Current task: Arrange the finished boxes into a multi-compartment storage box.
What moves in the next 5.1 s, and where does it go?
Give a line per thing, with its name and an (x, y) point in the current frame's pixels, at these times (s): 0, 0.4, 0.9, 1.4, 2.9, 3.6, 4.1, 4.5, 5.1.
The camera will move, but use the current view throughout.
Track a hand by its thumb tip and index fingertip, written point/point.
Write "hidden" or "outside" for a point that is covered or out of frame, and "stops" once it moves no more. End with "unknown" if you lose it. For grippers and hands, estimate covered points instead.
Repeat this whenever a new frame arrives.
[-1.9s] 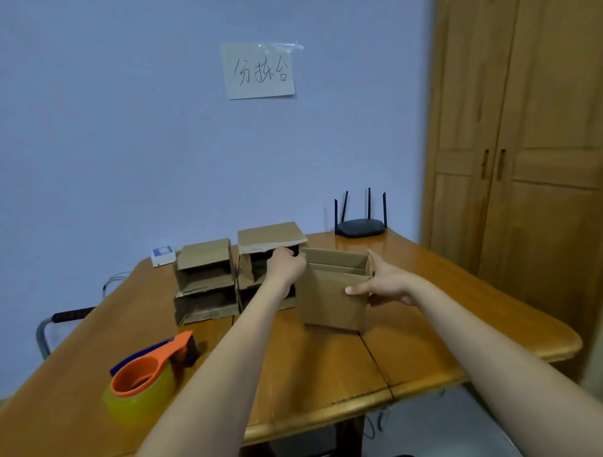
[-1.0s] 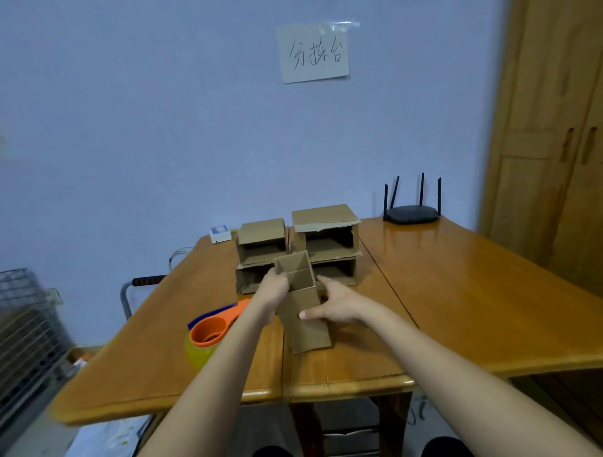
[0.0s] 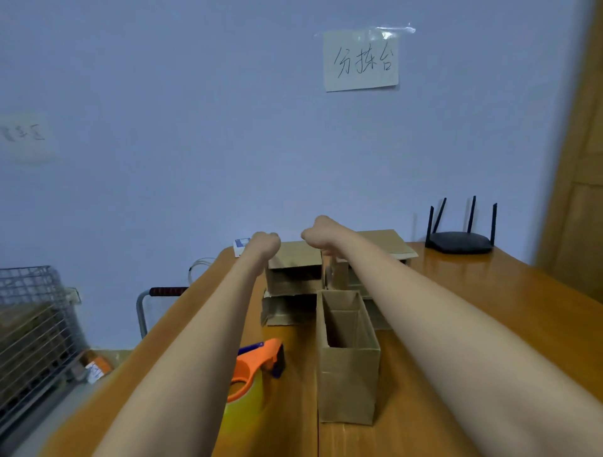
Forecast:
small cardboard box: (294, 267) (292, 266) (286, 225) (392, 237) (400, 361) (400, 371) stops
worn taped cardboard box: (289, 307) (289, 307) (289, 307) (289, 307) (289, 307) (289, 307) (289, 307) (281, 294) (274, 227)
left hand: (268, 239)/(270, 247) (274, 250)/(279, 254) (276, 213)/(263, 221) (341, 212)/(366, 205) (320, 303)/(310, 303) (268, 259)/(256, 262) (275, 273)/(260, 282) (264, 280)/(251, 294) (256, 184)/(254, 201)
right hand: (309, 234)/(309, 237) (305, 249)/(306, 254) (304, 208)/(308, 211) (414, 239)/(423, 243) (397, 304)/(406, 306) (302, 257)/(308, 252) (303, 258)/(312, 257) (295, 275)/(308, 266) (274, 218)/(289, 238)

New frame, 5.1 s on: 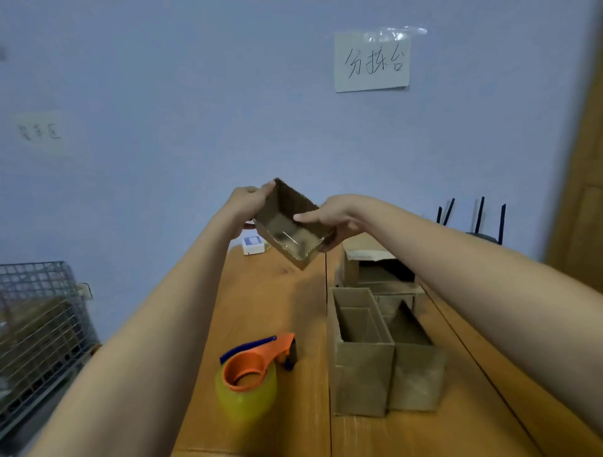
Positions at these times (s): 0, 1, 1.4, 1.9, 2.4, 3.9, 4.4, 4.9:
worn taped cardboard box: (293, 224) (467, 328) (457, 351) (461, 361) stops
cardboard box with flaps: (375, 265) (375, 265) (375, 265) (375, 265) (383, 256) (551, 349) (542, 363) (542, 363)
left hand: (274, 182)/(271, 199) (354, 291)/(340, 288) (345, 316)/(336, 313) (346, 247)/(328, 246) (354, 230)/(333, 245) (493, 272)/(493, 280) (471, 273)/(458, 267) (363, 248)/(345, 252)
right hand: (291, 216)/(305, 235) (506, 320)/(522, 338) (491, 349)/(490, 361) (469, 241)/(487, 250) (401, 229)/(413, 246) (583, 329)/(590, 352) (529, 274)/(545, 291) (410, 246)/(424, 239)

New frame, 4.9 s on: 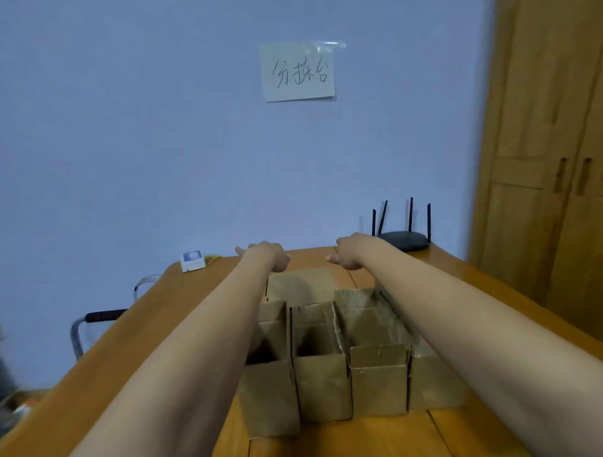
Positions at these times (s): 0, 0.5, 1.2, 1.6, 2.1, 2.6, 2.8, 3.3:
plain open cardboard box: (301, 286) (299, 285) (349, 227) (445, 177) (489, 266) (490, 323) (486, 335) (487, 337)
left hand: (285, 258)/(270, 263) (284, 286)/(265, 288) (314, 198)/(307, 194) (411, 164)/(386, 136) (448, 228)/(451, 234) (444, 273)/(440, 276) (435, 283)/(432, 286) (398, 261)/(382, 257)
right hand: (327, 253)/(343, 244) (320, 287)/(335, 285) (385, 203)/(390, 209) (499, 184)/(494, 205) (538, 246)/(538, 250) (525, 293)/(527, 307) (515, 307)/(526, 334) (441, 252)/(462, 260)

